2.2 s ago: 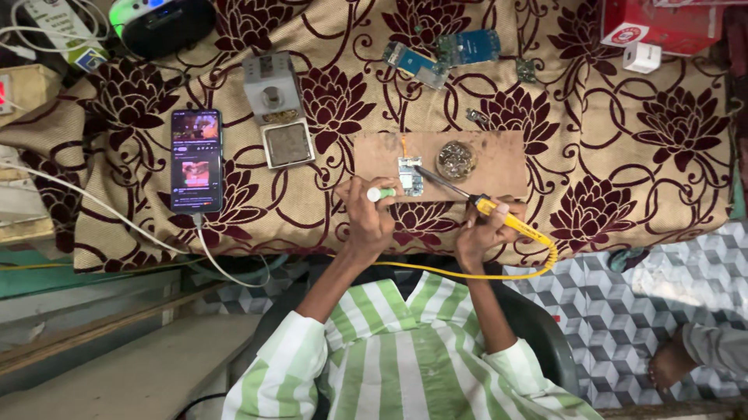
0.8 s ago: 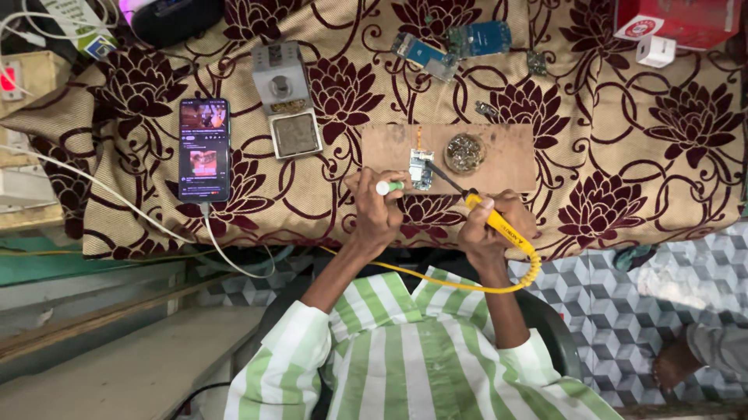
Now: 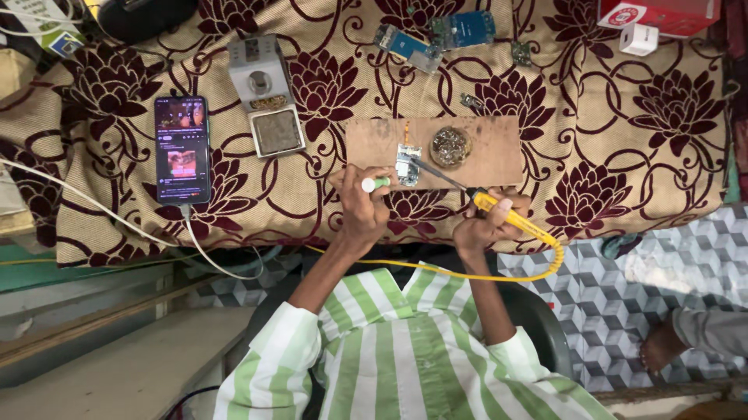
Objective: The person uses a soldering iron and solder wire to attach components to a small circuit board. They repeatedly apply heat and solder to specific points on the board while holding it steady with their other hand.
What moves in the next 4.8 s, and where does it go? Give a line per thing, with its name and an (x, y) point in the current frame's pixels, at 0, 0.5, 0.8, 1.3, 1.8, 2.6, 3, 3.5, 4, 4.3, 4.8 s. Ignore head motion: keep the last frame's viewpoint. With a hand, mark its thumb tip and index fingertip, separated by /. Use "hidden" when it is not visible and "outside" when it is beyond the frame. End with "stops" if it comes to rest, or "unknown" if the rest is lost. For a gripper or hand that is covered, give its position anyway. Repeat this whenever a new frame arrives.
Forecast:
yellow soldering iron: (485, 202) (480, 198) (479, 197) (488, 193) (482, 186) (472, 160) (472, 159) (462, 155) (464, 165) (458, 175) (464, 182)
green screwdriver with white cap: (376, 183) (375, 183) (375, 183) (375, 181) (375, 179) (377, 185) (379, 183) (379, 187) (354, 174) (351, 167) (364, 143)
left hand: (381, 180)/(379, 172) (379, 180)/(380, 172) (378, 183)/(380, 174) (377, 184)/(378, 172) (376, 185)/(379, 174) (381, 182)/(384, 175) (383, 184)/(386, 175) (379, 188)/(383, 188) (358, 175)/(358, 173) (352, 169)/(353, 164) (365, 154)/(370, 140)
right hand: (508, 202)/(496, 200) (501, 197)/(494, 198) (501, 194)/(493, 197) (509, 189)/(498, 191) (500, 180)/(494, 186) (472, 147)/(475, 164) (472, 147)/(478, 159) (451, 154)/(457, 150) (461, 155)/(467, 166) (454, 161)/(463, 181) (462, 168)/(469, 185)

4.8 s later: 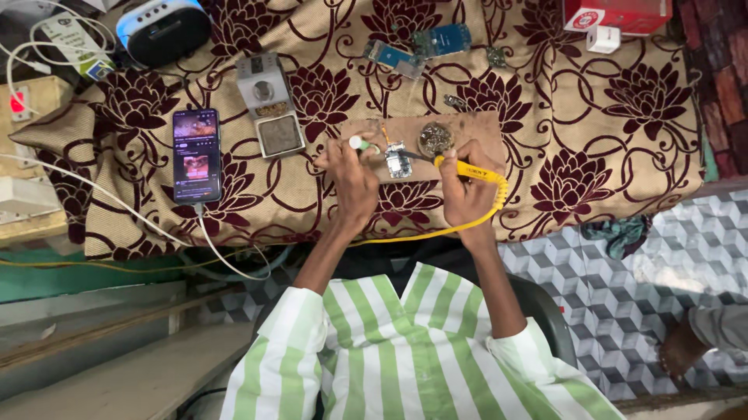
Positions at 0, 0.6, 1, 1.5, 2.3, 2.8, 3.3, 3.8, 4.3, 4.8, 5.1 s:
yellow soldering iron: (451, 166) (448, 176) (448, 179) (517, 183) (492, 174) (467, 181) (462, 181) (467, 181) (473, 182) (474, 177) (468, 181)
green screwdriver with white cap: (362, 145) (356, 156) (364, 157) (360, 158) (359, 160) (355, 157) (340, 154) (346, 153) (350, 162) (364, 165) (369, 174)
left hand: (363, 154)/(367, 141) (355, 173)/(361, 152) (361, 168)/(369, 152) (361, 163)/(362, 152) (359, 171)/(361, 153) (358, 159)/(360, 149) (342, 156)/(338, 135) (347, 156)/(347, 146) (352, 164)/(353, 157) (367, 161)/(366, 158) (376, 165)/(373, 161)
right hand: (448, 152)/(455, 169) (447, 165)/(454, 178) (449, 165)/(453, 181) (532, 178)/(526, 187) (509, 164)/(502, 174) (490, 178)/(474, 180) (485, 176)/(469, 180) (492, 178)/(470, 182) (500, 180)/(479, 181) (499, 172)/(481, 173) (492, 175)/(477, 178)

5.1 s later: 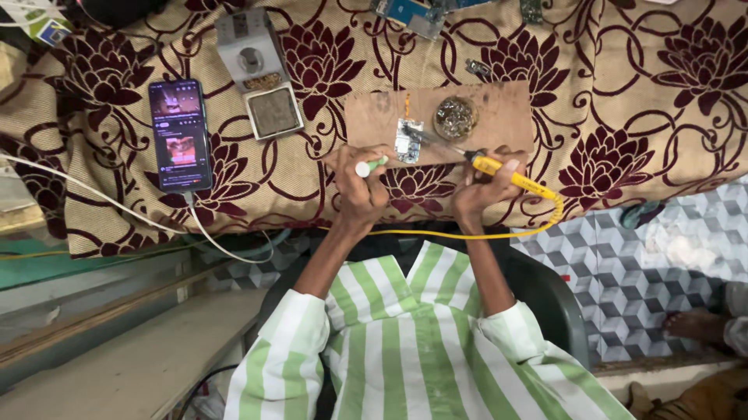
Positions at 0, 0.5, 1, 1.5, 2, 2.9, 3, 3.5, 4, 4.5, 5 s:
yellow soldering iron: (487, 166) (489, 167) (490, 155) (460, 122) (470, 111) (465, 121) (466, 121) (472, 125) (520, 148) (537, 171) (513, 160)
green screwdriver with white cap: (372, 166) (373, 169) (377, 170) (369, 166) (371, 168) (380, 178) stops
left hand: (380, 155)/(376, 150) (378, 165)/(377, 154) (380, 165)/(380, 157) (378, 165)/(375, 158) (379, 164)/(378, 153) (383, 167)/(387, 165) (387, 166)/(385, 164) (382, 173)/(387, 163) (382, 170)/(387, 163) (385, 171)/(386, 162) (394, 170)/(388, 165)
right hand: (516, 161)/(497, 161) (515, 164)/(498, 170) (512, 142)/(503, 152) (448, 117)/(451, 111) (448, 107)/(463, 109) (454, 116)/(466, 111) (454, 118)/(463, 117) (458, 121)/(471, 124) (531, 156)/(532, 138) (547, 175)/(546, 164) (519, 163)/(520, 154)

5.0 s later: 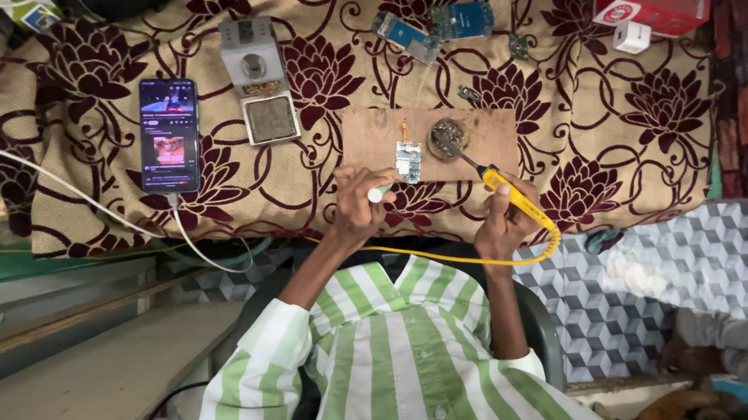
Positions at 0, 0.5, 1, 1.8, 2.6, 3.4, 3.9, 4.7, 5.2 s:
yellow soldering iron: (498, 183) (532, 191) (506, 180) (502, 183) (490, 182) (482, 180) (480, 168) (483, 209) (486, 195)
green screwdriver with white cap: (380, 191) (372, 194) (373, 192) (374, 188) (386, 204) (389, 205) (393, 211) (385, 199) (384, 202)
left hand: (388, 186)/(384, 180) (385, 185)/(378, 184) (383, 182)/(381, 180) (380, 180)/(379, 175) (405, 198)/(392, 186) (405, 198)/(393, 188) (407, 205)/(395, 192) (388, 190)/(391, 183) (396, 192)/(389, 187)
right hand: (504, 186)/(504, 178) (555, 197)/(534, 191) (530, 183)/(506, 181) (528, 183)/(502, 184) (512, 181)/(495, 185) (497, 174)/(490, 179) (484, 158)/(481, 169) (497, 210)/(492, 205) (503, 197)/(495, 193)

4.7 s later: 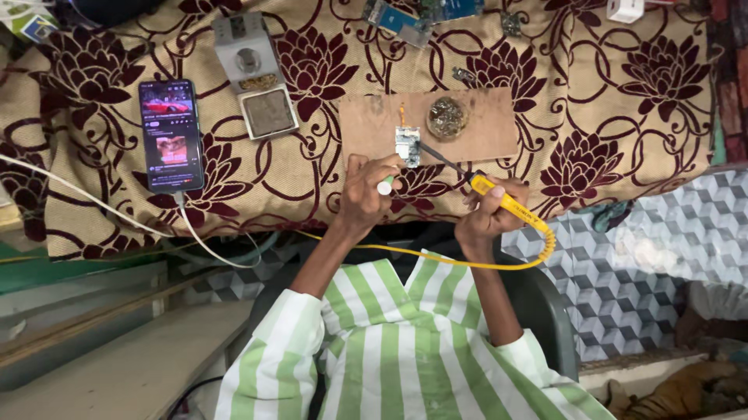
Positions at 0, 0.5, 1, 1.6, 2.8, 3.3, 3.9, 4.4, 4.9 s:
yellow soldering iron: (485, 188) (487, 175) (479, 170) (474, 124) (471, 114) (476, 122) (454, 186) (480, 192) (482, 181)
right hand: (499, 188)/(494, 184) (504, 175)/(495, 173) (487, 164)/(485, 169) (468, 116)/(475, 122) (459, 117)/(473, 108) (467, 123)/(472, 126) (446, 180)/(453, 177) (491, 184)/(487, 186) (493, 179)/(486, 179)

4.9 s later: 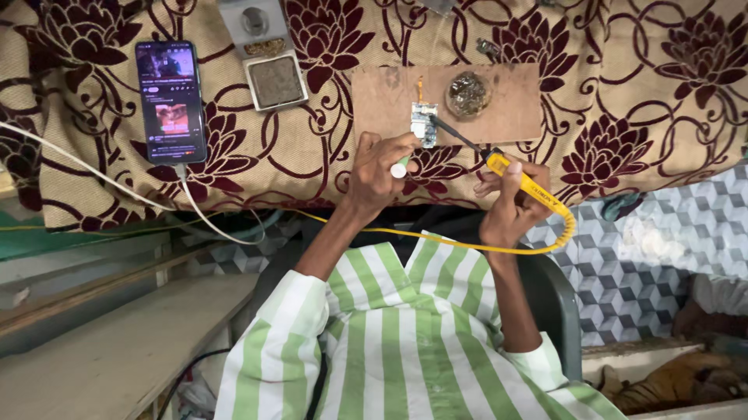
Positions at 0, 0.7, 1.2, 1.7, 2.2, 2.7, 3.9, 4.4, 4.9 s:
yellow soldering iron: (504, 167) (494, 164) (502, 151) (511, 158) (516, 174) (563, 193) (517, 153) (535, 162) (529, 160)
green screwdriver with white cap: (401, 166) (402, 166) (402, 167) (397, 166) (395, 163) (372, 149) (373, 121) (372, 121) (382, 131)
left hand: (414, 154)/(406, 147) (418, 157)/(408, 147) (411, 154)/(407, 150) (412, 159)/(407, 151) (397, 155)/(403, 148) (383, 138)/(381, 132) (376, 120)/(378, 111) (372, 120)/(381, 113) (386, 129)/(388, 125)
right hand: (517, 165)/(508, 165) (504, 162)/(500, 159) (501, 133)/(507, 149) (509, 150)/(505, 159) (518, 169)/(516, 166) (581, 204)/(578, 191) (526, 150)/(522, 143) (569, 166)/(536, 163) (566, 159)/(530, 157)

